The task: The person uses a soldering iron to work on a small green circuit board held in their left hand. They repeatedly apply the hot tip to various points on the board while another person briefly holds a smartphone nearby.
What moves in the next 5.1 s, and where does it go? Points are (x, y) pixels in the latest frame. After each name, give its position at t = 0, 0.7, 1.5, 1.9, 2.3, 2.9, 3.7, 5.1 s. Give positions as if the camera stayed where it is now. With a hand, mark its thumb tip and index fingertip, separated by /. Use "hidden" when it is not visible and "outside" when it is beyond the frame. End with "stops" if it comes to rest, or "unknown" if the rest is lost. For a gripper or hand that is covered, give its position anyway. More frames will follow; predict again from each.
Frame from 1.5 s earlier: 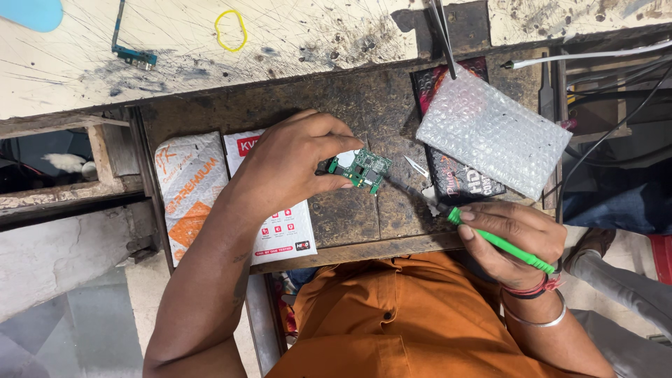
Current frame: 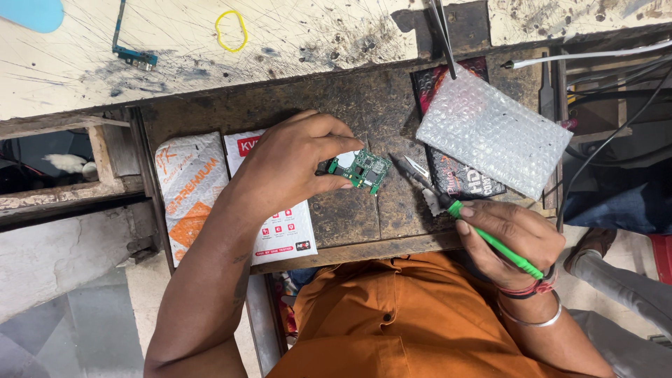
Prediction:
small green circuit board: (361, 169) (360, 170) (359, 169) (360, 169) (361, 169) (361, 169) (361, 168) (359, 154)
green-handled soldering iron: (465, 215) (465, 224) (466, 223) (466, 224) (466, 226) (469, 223) (464, 223) (482, 189)
left hand: (345, 188)/(361, 145) (344, 187)/(361, 145) (345, 188)/(360, 146) (343, 186)/(360, 146) (344, 186)/(360, 145) (343, 186)/(360, 146) (344, 185)/(361, 144) (347, 176)/(361, 130)
right hand: (463, 216)/(470, 209) (461, 221)/(467, 213) (464, 220)/(468, 213) (463, 221)/(467, 214) (462, 220)/(468, 213) (466, 216)/(471, 210) (461, 221)/(466, 213) (474, 198)/(477, 194)

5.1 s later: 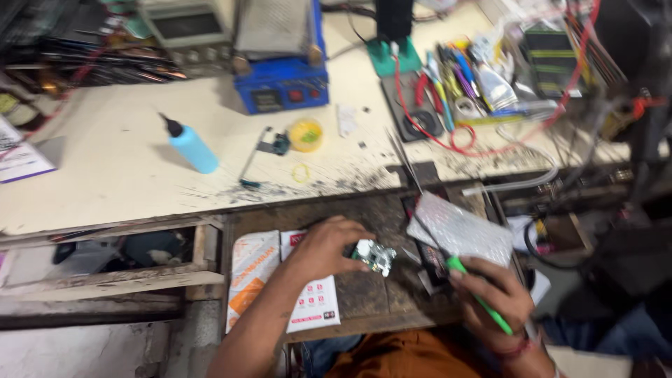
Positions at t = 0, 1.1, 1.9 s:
green-handled soldering iron: (462, 273) (451, 280) (440, 278)
right hand: (459, 282)/(458, 275) (445, 285)/(448, 268) (437, 289)/(437, 275)

